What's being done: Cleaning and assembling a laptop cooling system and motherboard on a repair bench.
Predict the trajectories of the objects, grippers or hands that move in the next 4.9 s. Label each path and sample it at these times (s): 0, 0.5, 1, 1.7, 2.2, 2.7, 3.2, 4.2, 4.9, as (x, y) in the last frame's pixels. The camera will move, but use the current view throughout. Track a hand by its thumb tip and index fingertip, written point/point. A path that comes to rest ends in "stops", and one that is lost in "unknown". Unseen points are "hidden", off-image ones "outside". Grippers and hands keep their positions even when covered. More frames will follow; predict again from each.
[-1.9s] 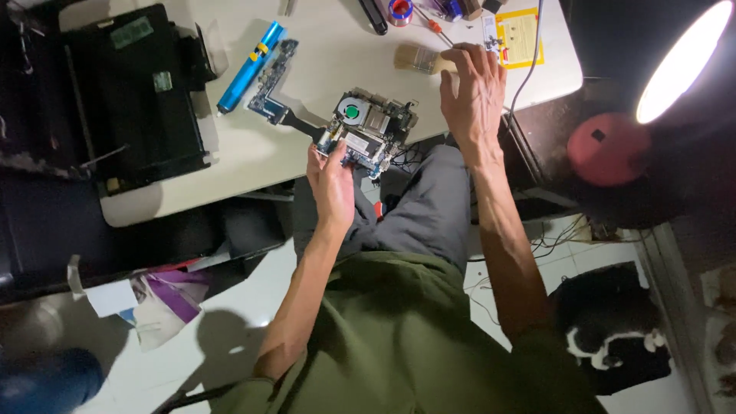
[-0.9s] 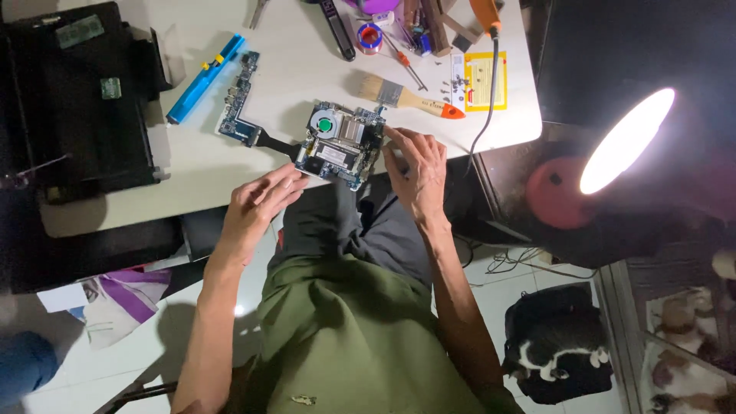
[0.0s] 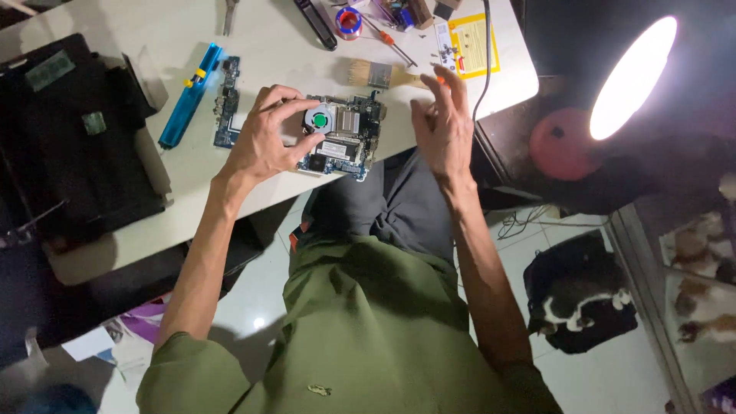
cooling fan and heatsink with green sticker: (324, 120) (324, 119) (327, 118) (333, 118) (329, 113) (334, 119) (336, 119) (341, 122) (341, 122)
left hand: (320, 139)/(316, 105) (326, 138)/(323, 102) (329, 135)/(328, 101) (335, 136)/(333, 103) (330, 129)/(330, 98) (335, 135)/(334, 103) (338, 135)/(337, 104) stops
right hand: (420, 101)/(426, 78) (411, 81)/(414, 73) (418, 80)/(418, 76) stops

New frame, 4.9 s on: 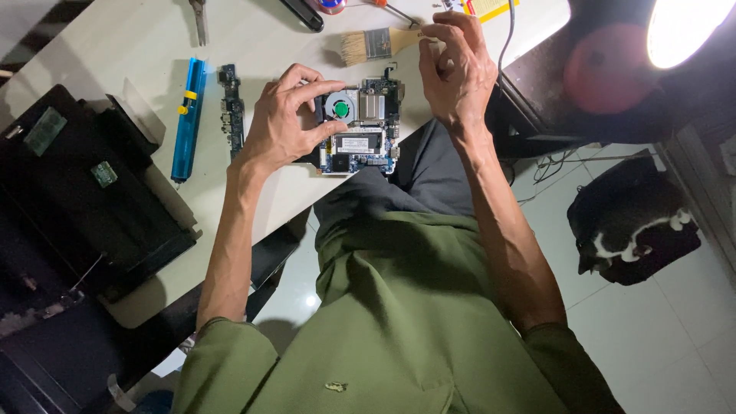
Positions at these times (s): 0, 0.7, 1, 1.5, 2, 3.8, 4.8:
left hand: (346, 127)/(341, 87) (346, 127)/(339, 89) (346, 127)/(339, 88) (345, 126)/(340, 89) (346, 127)/(342, 89) (301, 68)/(314, 62) (295, 28)/(307, 18)
right hand: (426, 39)/(425, 32) (428, 39)/(425, 33) (427, 39)/(426, 32) (426, 42)/(426, 33) (426, 41)/(426, 31) outside (344, 60)/(344, 53)

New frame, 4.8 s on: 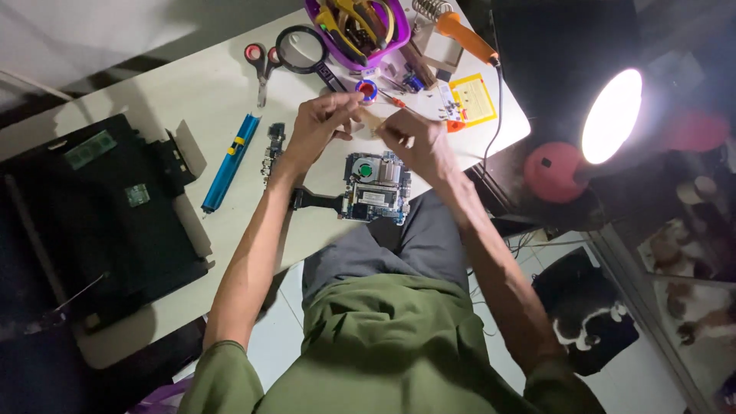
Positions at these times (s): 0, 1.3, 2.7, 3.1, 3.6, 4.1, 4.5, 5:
small orange-handled screwdriver: (398, 102) (413, 108) (488, 88) (487, 90) (491, 88) (492, 88) (491, 89) (485, 88)
small brownish block: (366, 115) (346, 107) (339, 110) stops
left hand: (357, 103)/(362, 99) (335, 88)/(349, 102) (329, 86)/(340, 91) stops
right hand: (382, 131)/(383, 126) (411, 111)/(415, 102) (468, 94)/(471, 88) (458, 97)/(473, 91) (473, 84)/(473, 84) (475, 83)/(474, 85) (474, 85)/(473, 82) (471, 85)/(470, 80)

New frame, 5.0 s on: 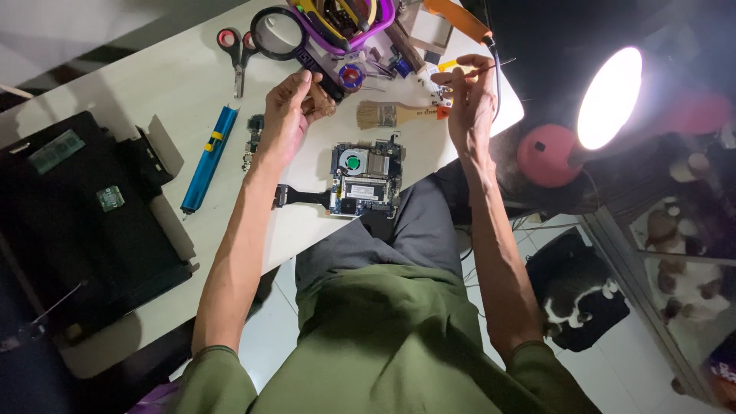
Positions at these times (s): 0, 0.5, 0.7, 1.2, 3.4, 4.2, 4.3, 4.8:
blue laptop motherboard with ribbon-linked side board: (365, 179) (365, 179) (365, 179) (365, 179) (365, 179) (367, 180) (368, 181) (384, 171)
cooling fan and heatsink with green sticker: (357, 162) (357, 162) (357, 162) (357, 162) (357, 162) (359, 162) (359, 162) (373, 154)
wooden paintbrush with orange tip: (401, 114) (401, 114) (401, 114) (401, 114) (417, 111) (293, 96) (268, 84) (252, 75)
small orange-handled screwdriver: (476, 72) (423, 97) (398, 103) (403, 101) hidden (407, 212) (409, 213) (433, 206)
small brownish block: (322, 100) (336, 97) (339, 98) (349, 95) hidden hidden hidden hidden
left hand: (310, 74)/(323, 80) (322, 79)/(329, 86) (322, 82)/(328, 86) (331, 91)/(337, 89) (389, 121)/(380, 96) (274, 116)/(255, 106) (255, 106)/(236, 100) (245, 95)/(229, 98)
right hand: (460, 70)/(460, 64) (399, 103)/(417, 93) (382, 104)/(387, 97) (381, 95)/(375, 88) (483, 273)/(460, 285) (389, 215)/(392, 224) (391, 215)/(396, 232) (414, 198)/(415, 215)

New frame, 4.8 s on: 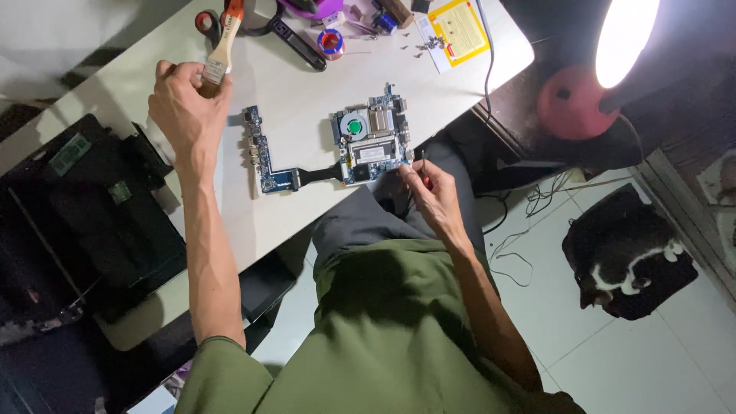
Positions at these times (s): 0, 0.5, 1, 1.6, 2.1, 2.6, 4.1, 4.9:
blue laptop motherboard with ribbon-linked side board: (371, 141) (375, 130) (372, 129) (367, 133) (368, 137) (357, 128) (376, 131) (374, 128)
cooling fan and heatsink with green sticker: (358, 124) (359, 117) (357, 117) (357, 120) (357, 123) (345, 115) (354, 120) (354, 119)
small orange-handled screwdriver: (424, 175) (433, 152) (436, 147) (431, 159) (423, 159) (443, 176) (455, 177) (459, 187)
left hand: (224, 78)/(208, 83) (226, 83)/(208, 79) (238, 75)/(201, 59) (383, 174)/(357, 82) (383, 175)/(357, 84) (375, 161)/(345, 78) (381, 141)/(360, 83) (370, 126)/(362, 94)
right hand: (403, 167)/(407, 186) (413, 148)/(414, 167) (410, 146)/(412, 158) (412, 155)/(417, 159) (433, 164)/(406, 115) (430, 168)/(422, 149) (450, 172)/(436, 171) (448, 184)/(440, 184)

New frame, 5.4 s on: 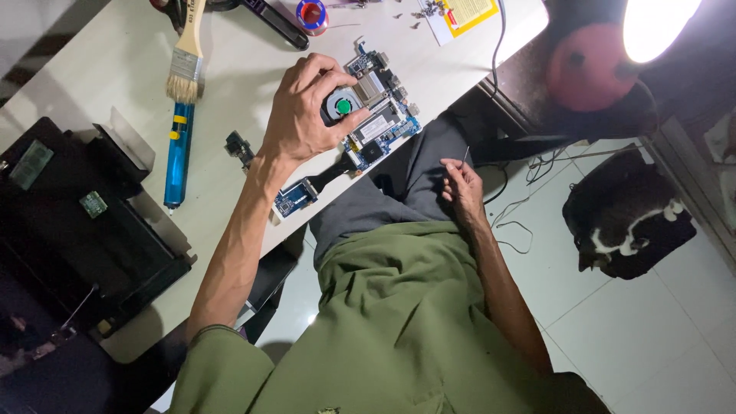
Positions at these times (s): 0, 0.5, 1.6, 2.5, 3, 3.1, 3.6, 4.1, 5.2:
small orange-handled screwdriver: (462, 166) (462, 166) (463, 164) (443, 68) (434, 44) (435, 43) (435, 38) (441, 34) (438, 29)
right hand: (449, 165)/(442, 162) (448, 165)/(442, 163) (448, 164)/(442, 163) (427, 77)/(428, 63) (426, 52)/(434, 23) (425, 46)/(438, 6) (427, 43)/(431, 6) (427, 43)/(444, 5) (435, 27)/(436, 16)

